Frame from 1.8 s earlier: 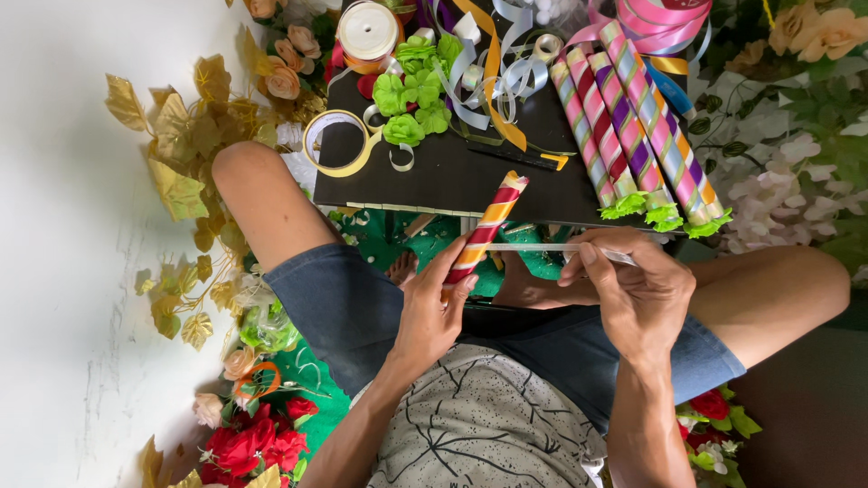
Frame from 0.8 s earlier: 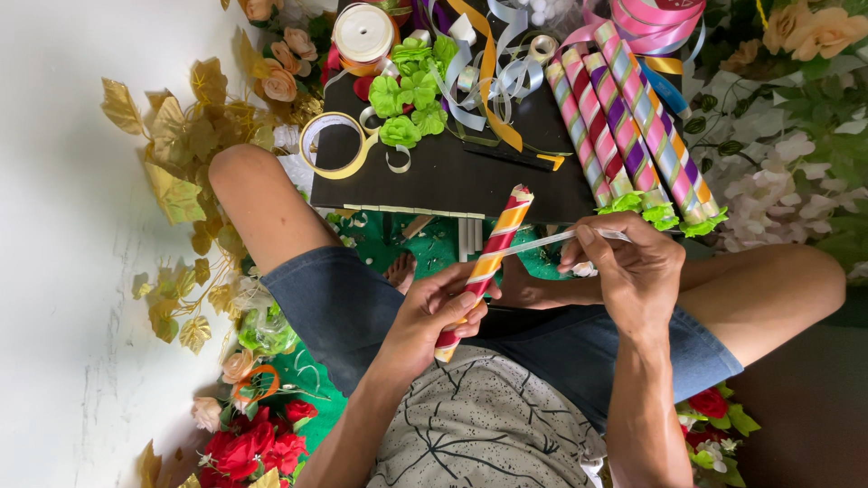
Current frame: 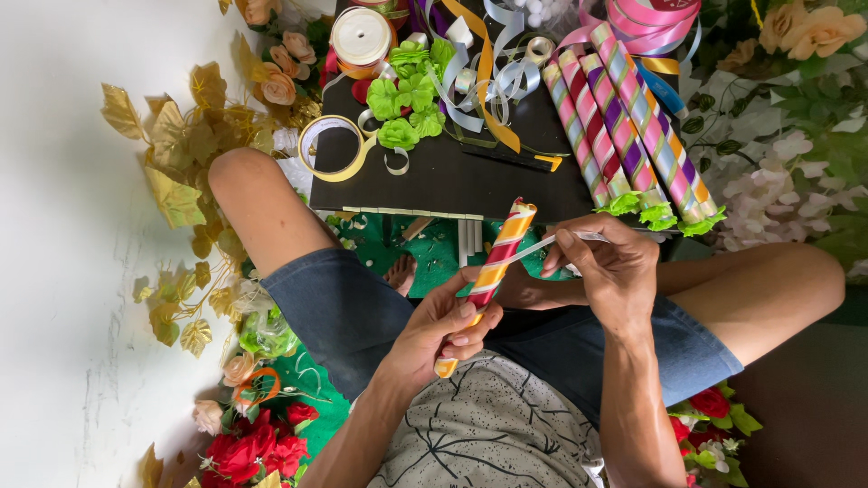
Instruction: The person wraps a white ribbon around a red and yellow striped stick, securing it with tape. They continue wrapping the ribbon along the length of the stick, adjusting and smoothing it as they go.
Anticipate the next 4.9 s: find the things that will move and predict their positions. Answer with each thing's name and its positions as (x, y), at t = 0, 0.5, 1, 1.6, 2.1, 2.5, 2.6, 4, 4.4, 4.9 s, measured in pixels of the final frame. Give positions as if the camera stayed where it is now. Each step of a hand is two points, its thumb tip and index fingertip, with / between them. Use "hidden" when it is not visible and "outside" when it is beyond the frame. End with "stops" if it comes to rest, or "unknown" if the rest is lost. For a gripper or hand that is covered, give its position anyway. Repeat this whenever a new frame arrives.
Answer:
red and yellow striped stick: (484, 287) (492, 288) (480, 294) (462, 282) (455, 286) (457, 293) (460, 299) (466, 314) stops
thin white ribbon: (536, 247) (534, 246) (517, 249) (495, 250) (500, 258) (509, 251) (510, 252) (505, 253) (503, 254) (498, 256)
left hand: (474, 309)/(495, 276) (478, 304)/(508, 286) (479, 295)/(501, 274) (466, 260)/(488, 259) (464, 260)/(477, 264) (464, 264)/(480, 271) (466, 267)/(484, 274) (464, 277)/(496, 279) stops
right hand: (557, 233)/(550, 231) (546, 233)/(539, 236) (530, 241)/(523, 243) (509, 243)/(503, 250) (532, 258)/(525, 253) (546, 244)/(541, 242) (549, 241)/(543, 237) (534, 236)/(531, 240) (527, 238)/(524, 242) (520, 244)/(515, 247)

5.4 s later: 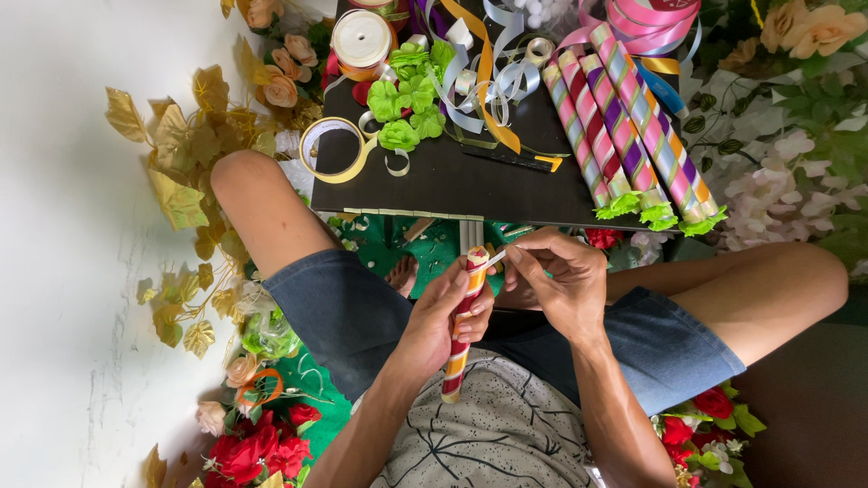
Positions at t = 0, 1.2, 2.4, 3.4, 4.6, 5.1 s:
red and yellow striped stick: (464, 324) (467, 326) (454, 324) (438, 324) (432, 330) (431, 335)
thin white ribbon: (494, 260) (492, 262) (485, 265) (458, 275) (444, 263) (448, 263)
left hand: (467, 275)/(493, 272) (471, 275)/(495, 277) (470, 271)/(490, 280) (455, 273)/(474, 280) (448, 263)/(465, 274) (445, 263)/(461, 282)
right hand: (509, 250)/(504, 253) (506, 252)/(501, 257) (498, 273)/(498, 264) (501, 231)/(500, 225) (465, 278)/(450, 270) (468, 258)/(456, 269)

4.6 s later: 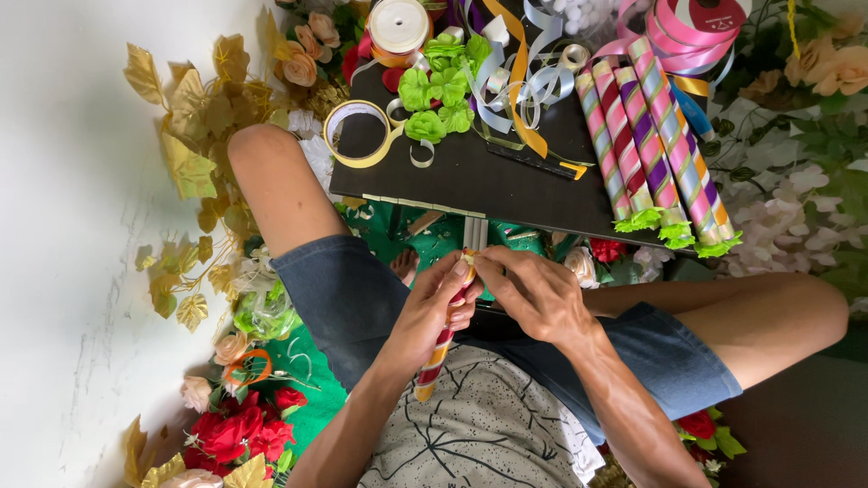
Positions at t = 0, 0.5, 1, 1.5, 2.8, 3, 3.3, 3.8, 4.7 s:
red and yellow striped stick: (446, 327) (444, 331) (443, 328) (446, 316) (453, 322) (455, 325) (458, 325) (424, 314) (395, 302)
thin white ribbon: (468, 260) (470, 260) (472, 260) (474, 260) (477, 261) (477, 258) (483, 266) (426, 248) hidden
small piece of tape: hidden hidden hidden hidden hidden hidden (472, 215) (472, 215) (434, 204)
left hand: (468, 261)/(484, 274) (465, 260)/(479, 281) (465, 257)/(477, 282) (461, 254)/(478, 270) (469, 256)/(484, 280) (472, 256)/(490, 280) (479, 262)/(498, 285) (419, 250)/(449, 249) (415, 258)/(424, 235)
right hand: (493, 278)/(476, 268) (496, 257)/(481, 267) (495, 268)/(481, 264) (501, 257)/(484, 269) (487, 254)/(493, 262) (508, 248)/(497, 234) (492, 257)/(480, 242) (481, 274)/(477, 273) (438, 216)/(436, 216)

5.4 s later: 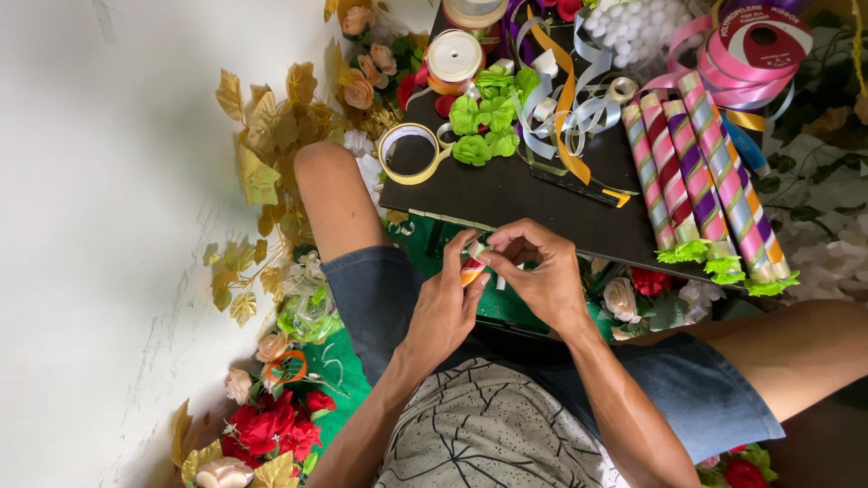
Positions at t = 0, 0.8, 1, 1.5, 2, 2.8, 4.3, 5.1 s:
red and yellow striped stick: (461, 287) (460, 324) (463, 332) (470, 339) (474, 340) (471, 342) (476, 346) (479, 344)
small piece of tape: (477, 251) (481, 256) (489, 265) (502, 273) (506, 273) (497, 275) (494, 279) (496, 290)
left hand: (482, 275)/(474, 232) (483, 264)/(504, 262) (495, 274)/(512, 272) (494, 273)/(514, 288) (497, 275)/(512, 272) (495, 277)/(509, 280) (491, 281)/(514, 281) (496, 297)/(512, 286)
right hand: (479, 257)/(488, 241) (497, 251)/(486, 235) (487, 265)/(476, 249) (500, 270)/(489, 258) (518, 265)/(498, 247) (502, 281)/(506, 271) (507, 273)/(501, 273) (499, 297)/(487, 270)

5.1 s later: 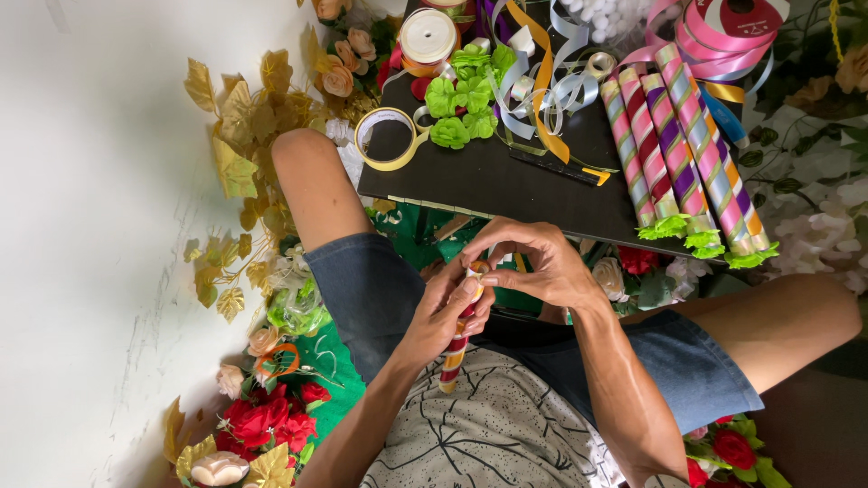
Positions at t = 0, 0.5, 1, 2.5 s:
red and yellow striped stick: (461, 328) (471, 339) (469, 342) (463, 348)
small piece of tape: (476, 274) (484, 275) (476, 282) (467, 301)
left hand: (476, 280)/(493, 269) (477, 277)/(501, 270) (488, 294)/(481, 288) (464, 313)/(465, 308)
right hand: (477, 280)/(464, 253) (488, 276)/(468, 248) (479, 287)/(459, 257) (471, 304)/(441, 270)

